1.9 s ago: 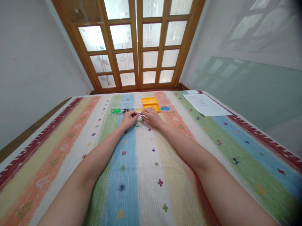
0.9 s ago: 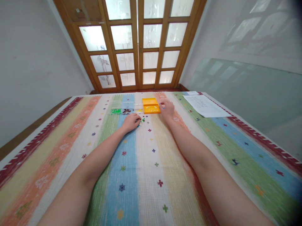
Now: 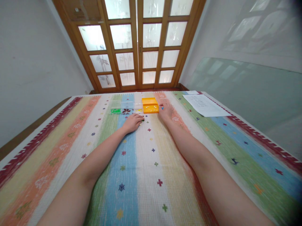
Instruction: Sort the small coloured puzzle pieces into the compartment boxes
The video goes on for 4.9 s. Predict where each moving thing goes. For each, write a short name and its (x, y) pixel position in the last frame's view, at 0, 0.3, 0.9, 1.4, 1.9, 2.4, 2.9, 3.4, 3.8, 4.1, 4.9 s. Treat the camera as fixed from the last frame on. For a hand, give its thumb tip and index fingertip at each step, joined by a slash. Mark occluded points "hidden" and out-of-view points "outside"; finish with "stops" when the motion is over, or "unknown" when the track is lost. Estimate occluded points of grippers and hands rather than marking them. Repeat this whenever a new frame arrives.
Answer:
small green puzzle piece: hidden hidden hidden hidden (137, 119) (136, 115) (118, 110) hidden hidden hidden hidden
left hand: (141, 122)/(146, 120) (140, 122)/(145, 120) (137, 119)/(140, 120) (137, 120)/(139, 121) (136, 121)/(137, 120) (135, 117)/(137, 117) (119, 109)/(120, 109) (120, 110)/(121, 108) (136, 119)/(139, 117) (137, 119)/(140, 117) (139, 120)/(141, 117)
right hand: (161, 106)/(160, 106) (153, 109)/(151, 109) (151, 111)/(149, 111) (151, 111)/(149, 111) (151, 111)/(149, 112) (151, 111)/(149, 112) (151, 112)/(148, 112) (150, 112)/(148, 112) (150, 112)/(148, 112) (150, 112)/(148, 112) (147, 114)/(146, 114)

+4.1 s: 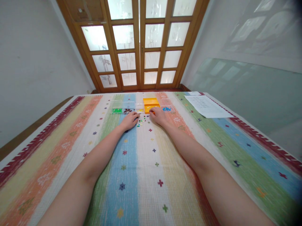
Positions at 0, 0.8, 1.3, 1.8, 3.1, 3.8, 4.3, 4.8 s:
left hand: (138, 119)/(141, 117) (140, 121)/(143, 117) (140, 120)/(143, 117) (140, 121)/(141, 121) (132, 114)/(134, 114) (127, 112)/(129, 110) (127, 112)/(128, 109) (130, 113)/(132, 112)
right hand: (151, 113)/(149, 113) (148, 114)/(147, 114) (146, 118)/(144, 117) stops

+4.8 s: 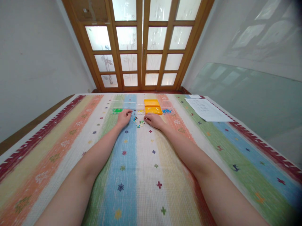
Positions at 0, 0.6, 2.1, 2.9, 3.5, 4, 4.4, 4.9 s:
left hand: (130, 114)/(133, 112) (144, 124)/(147, 121) (144, 124)/(147, 123) (133, 115)/(136, 112) (133, 115)/(135, 108) (134, 117)/(138, 116) (136, 119)/(138, 119) (138, 120)/(139, 122)

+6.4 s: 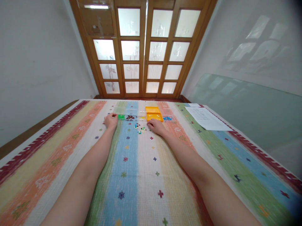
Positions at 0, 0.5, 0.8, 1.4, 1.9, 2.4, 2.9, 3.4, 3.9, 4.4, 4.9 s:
small white puzzle piece: hidden hidden (145, 129) (145, 127) (149, 122) (156, 117) hidden hidden hidden hidden hidden
small white puzzle piece: hidden hidden hidden hidden hidden hidden hidden (146, 126) (151, 120) (158, 116) hidden
left hand: (117, 116)/(117, 116) (136, 124)/(136, 124) (136, 125)/(138, 125) (136, 125)/(138, 125) (136, 125)/(138, 125) (136, 125)/(137, 125) (136, 125)/(137, 125) (136, 125)/(138, 125) (136, 125)/(137, 125) (136, 125)/(138, 125) (143, 128)/(144, 128)
right hand: (149, 124)/(148, 125) (149, 125)/(148, 126) (146, 130)/(146, 129) (147, 128)/(146, 129) (151, 121)/(150, 121) (157, 117)/(156, 114) (149, 125)/(146, 126) (148, 126)/(148, 126) (152, 120)/(150, 120) (157, 117)/(155, 114) (157, 117)/(154, 115)

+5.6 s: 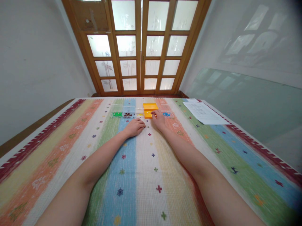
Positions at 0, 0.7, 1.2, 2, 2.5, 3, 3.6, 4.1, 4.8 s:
small blue puzzle piece: hidden hidden (133, 122) (134, 122) (139, 119) hidden hidden hidden hidden
left hand: (145, 128)/(147, 129) (136, 118)/(139, 117) (126, 116)/(129, 113) (134, 122)/(135, 123) (138, 120)/(139, 120) (134, 121)/(136, 121) (139, 124)/(141, 124) (142, 127)/(145, 128) (142, 127)/(147, 128)
right hand: (152, 116)/(149, 114) (150, 117)/(148, 117) (155, 116)/(154, 114) (152, 116)/(151, 115) (144, 121)/(142, 120) (144, 127)/(141, 127) (163, 111)/(162, 110) (164, 111)/(163, 110) (157, 113)/(155, 113)

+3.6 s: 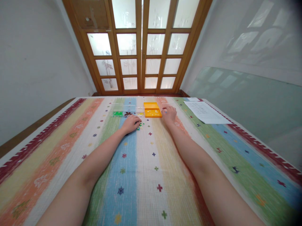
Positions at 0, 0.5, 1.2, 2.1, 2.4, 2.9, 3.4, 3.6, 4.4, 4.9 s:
small white puzzle piece: hidden hidden hidden hidden hidden (142, 129) (145, 121) (153, 114) hidden hidden
left hand: (140, 123)/(142, 123) (142, 126)/(146, 127) (142, 126)/(147, 127) unknown
right hand: (164, 110)/(162, 109) (165, 110)/(164, 109) (158, 112)/(156, 112) (156, 113)/(155, 113) (154, 114)/(152, 115) (143, 128)/(143, 128) (146, 121)/(145, 122) (154, 114)/(153, 115) (144, 125)/(140, 125) (144, 123)/(142, 124)

